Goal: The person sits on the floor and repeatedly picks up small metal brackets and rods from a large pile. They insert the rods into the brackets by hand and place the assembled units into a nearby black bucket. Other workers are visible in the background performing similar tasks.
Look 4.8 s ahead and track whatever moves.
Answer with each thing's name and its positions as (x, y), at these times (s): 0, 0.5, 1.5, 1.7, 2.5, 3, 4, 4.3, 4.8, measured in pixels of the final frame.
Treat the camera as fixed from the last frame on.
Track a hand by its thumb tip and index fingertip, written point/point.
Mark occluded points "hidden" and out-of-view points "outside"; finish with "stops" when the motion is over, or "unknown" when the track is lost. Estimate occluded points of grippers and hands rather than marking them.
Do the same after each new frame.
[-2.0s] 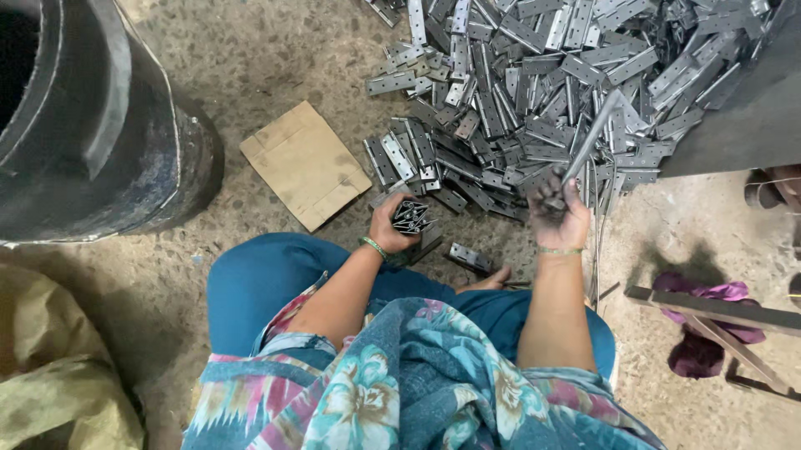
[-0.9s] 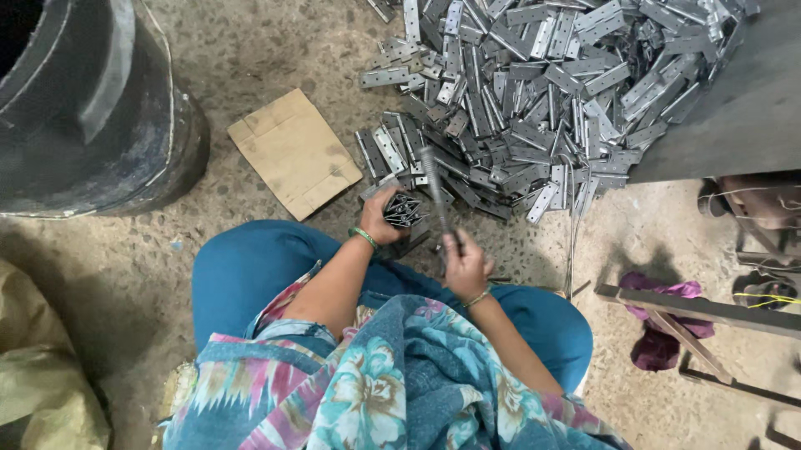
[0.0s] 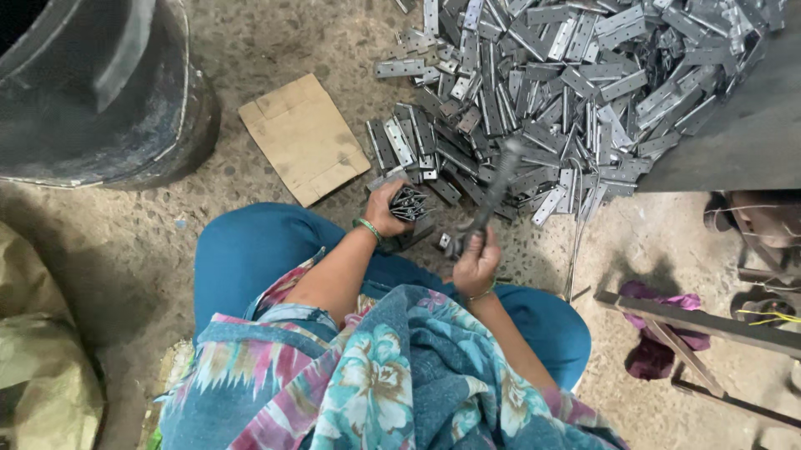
heavy steel rod: (493, 196) (462, 210) (413, 202) (470, 186) (471, 187) (423, 200) (431, 196) (467, 174) (448, 184)
right hand: (466, 238)/(458, 236) (435, 237)/(440, 237) (422, 225)/(429, 231) (450, 230)/(445, 232) (456, 227)/(457, 228) (436, 228)/(442, 235) (439, 223)/(437, 228) (461, 208)/(476, 193) (436, 213)/(443, 199)

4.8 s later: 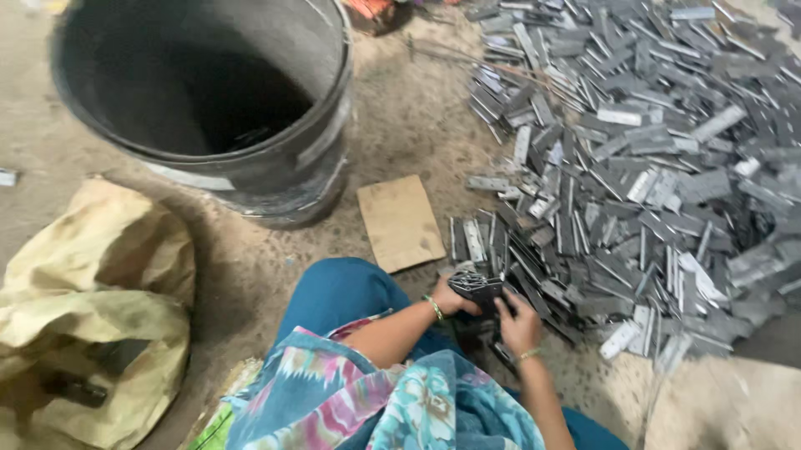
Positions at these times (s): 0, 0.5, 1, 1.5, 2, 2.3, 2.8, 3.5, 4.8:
heavy steel rod: (514, 279) (496, 284) stops
bundle of metal hinges: (478, 290) (396, 175) hidden hidden hidden hidden hidden hidden hidden
metal hinge: hidden hidden hidden hidden hidden hidden (542, 303) (465, 297) (473, 299)
left hand: (477, 314)/(477, 290) (393, 199)/(399, 165) (208, 29)/outside (441, 223)/(422, 184) (443, 269)/(435, 240) (444, 263)/(438, 238) (440, 268)/(438, 250) (443, 263)/(442, 247) (440, 270)/(440, 251)
right hand: (496, 302)/(505, 291) (522, 294)/(538, 276) (513, 303)/(524, 287) (522, 320)/(534, 311) (521, 305)/(538, 293) (527, 311)/(535, 306) (533, 308)/(533, 307) (480, 293)/(477, 288) (483, 295)/(477, 300)

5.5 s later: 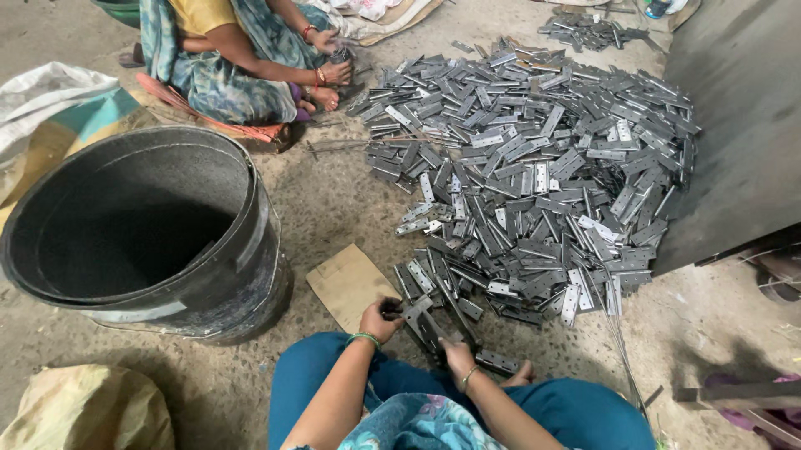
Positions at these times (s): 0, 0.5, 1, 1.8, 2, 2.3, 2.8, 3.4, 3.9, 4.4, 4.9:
stack of metal hinges: hidden hidden hidden hidden hidden hidden hidden (418, 306) (395, 302) (381, 287) (383, 297)
metal hinge: (434, 330) (436, 319) (432, 329) (424, 318) (424, 315) (430, 315) (430, 320) (429, 302) hidden hidden hidden
metal hinge: hidden hidden hidden hidden hidden hidden hidden hidden (545, 283) (514, 289) (437, 326)
left hand: (403, 317)/(399, 300) (404, 314)/(399, 299) (409, 313)/(402, 297) (426, 325)/(422, 312) (425, 325)/(419, 313) (432, 329)/(424, 318) (424, 326)/(421, 318) (417, 318)/(417, 305) (407, 301)/(402, 292) (382, 283)/(390, 272) (387, 284)/(387, 275)
right hand: (437, 328)/(431, 334) (440, 326)/(441, 321) (435, 329)/(437, 332) (436, 330)/(429, 327) (435, 333)/(430, 329) (440, 333)/(438, 332) (443, 328)/(444, 325) (440, 307)/(433, 308) (522, 292)/(552, 290) (511, 296)/(510, 295) (444, 326)/(444, 328)

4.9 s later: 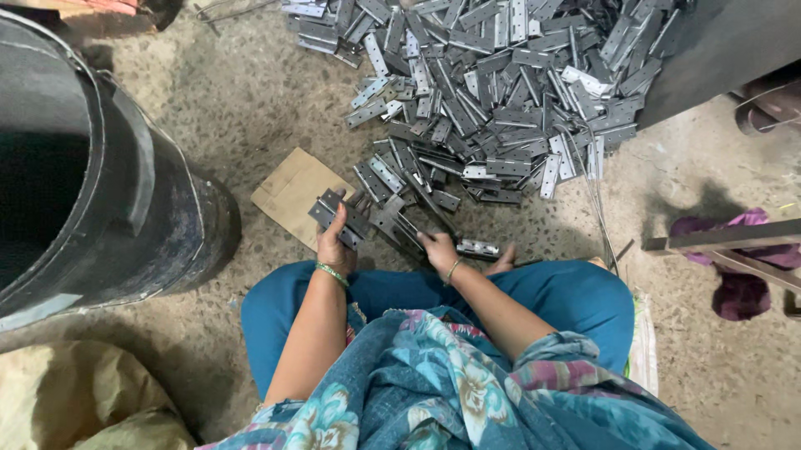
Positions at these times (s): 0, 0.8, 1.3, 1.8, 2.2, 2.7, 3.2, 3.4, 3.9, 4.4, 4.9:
stack of metal hinges: (339, 219) (359, 229) (354, 226) (352, 222) (370, 225) (355, 221) (371, 214) (359, 228) (377, 235) (386, 230) (370, 232)
metal hinge: hidden hidden (492, 171) (493, 169) (437, 218) (436, 209) (380, 212) (370, 220) hidden hidden hidden
left hand: (340, 204)/(340, 191) (369, 221)/(361, 214) (351, 208)/(360, 205) (353, 207)/(353, 203) (365, 215)/(379, 210) (362, 184)/(371, 180) (369, 196)/(381, 193) (350, 219)/(360, 218) (371, 222)/(388, 219) (353, 212)/(387, 206) (348, 211)/(376, 211)
right hand: (417, 229)/(417, 230) (418, 192)/(428, 183) (492, 173)/(524, 157) (496, 169)/(509, 169) (441, 207)/(454, 199) (440, 208)/(460, 191) (384, 267)/(377, 252) (383, 273)/(374, 260) (392, 241)/(392, 226) (405, 230)/(403, 215) (373, 255)/(367, 235)

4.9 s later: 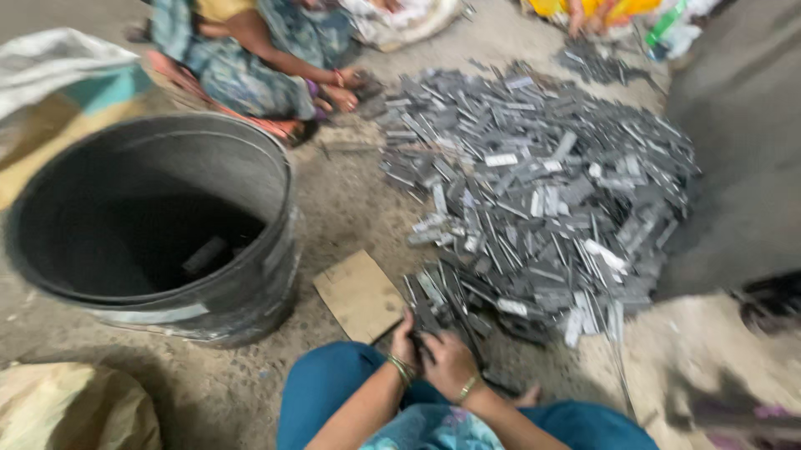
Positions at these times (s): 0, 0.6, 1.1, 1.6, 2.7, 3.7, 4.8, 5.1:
stack of metal hinges: (423, 330) (413, 315) (398, 308) (398, 317) (389, 310) (390, 315) (393, 321) (395, 318)
metal hinge: hidden hidden hidden (529, 296) (433, 323) (441, 333) (426, 329) (425, 333)
left hand: (405, 308)/(427, 314) (417, 308)/(415, 301) (408, 295)/(412, 288) (413, 280)/(418, 276) (389, 298)/(395, 298) (401, 313)/(394, 305) (413, 317)/(398, 303) (415, 321)/(397, 303)
right hand: (426, 349)/(424, 331) (508, 302)/(514, 288) (541, 292)/(537, 267) (526, 296)/(530, 293) (437, 327)/(433, 334) (448, 332)/(454, 346) (425, 324)/(424, 326) (426, 323)/(424, 334)

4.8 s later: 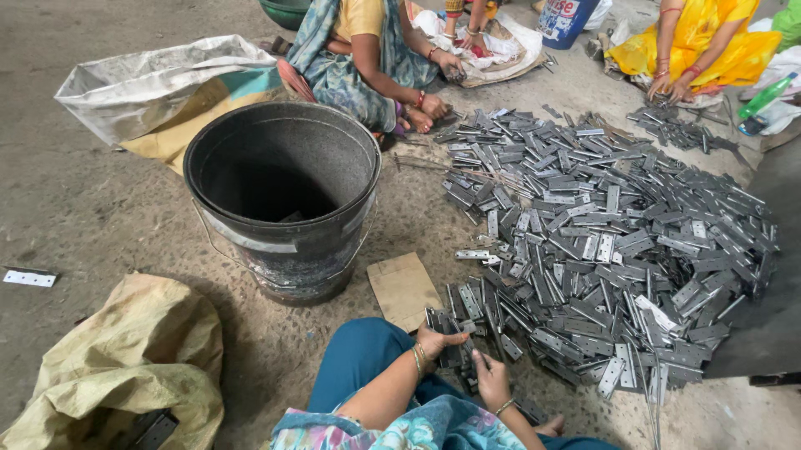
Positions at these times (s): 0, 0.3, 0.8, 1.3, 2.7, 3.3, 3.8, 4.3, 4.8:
stack of metal hinges: (446, 335) (447, 333) (452, 335) (441, 331) (454, 326) (443, 330) (430, 311) (429, 313) (431, 319)
metal hinge: hidden hidden hidden hidden hidden (498, 335) (472, 346) stops
left hand: (466, 337)/(453, 320) (466, 342)/(452, 321) (464, 343)/(456, 326) (450, 319)/(448, 315) (464, 339)/(460, 327) (455, 324)/(449, 314) (440, 301)/(436, 293) (439, 304)/(432, 296) (444, 311)/(435, 301)
right hand: (472, 349)/(470, 351) (474, 348)/(468, 359) (457, 362)/(466, 348) (490, 346)/(490, 338) (466, 317)/(478, 302) (520, 346)/(506, 350) (483, 355)/(478, 355) (483, 359)/(481, 359) (477, 360)/(475, 365)

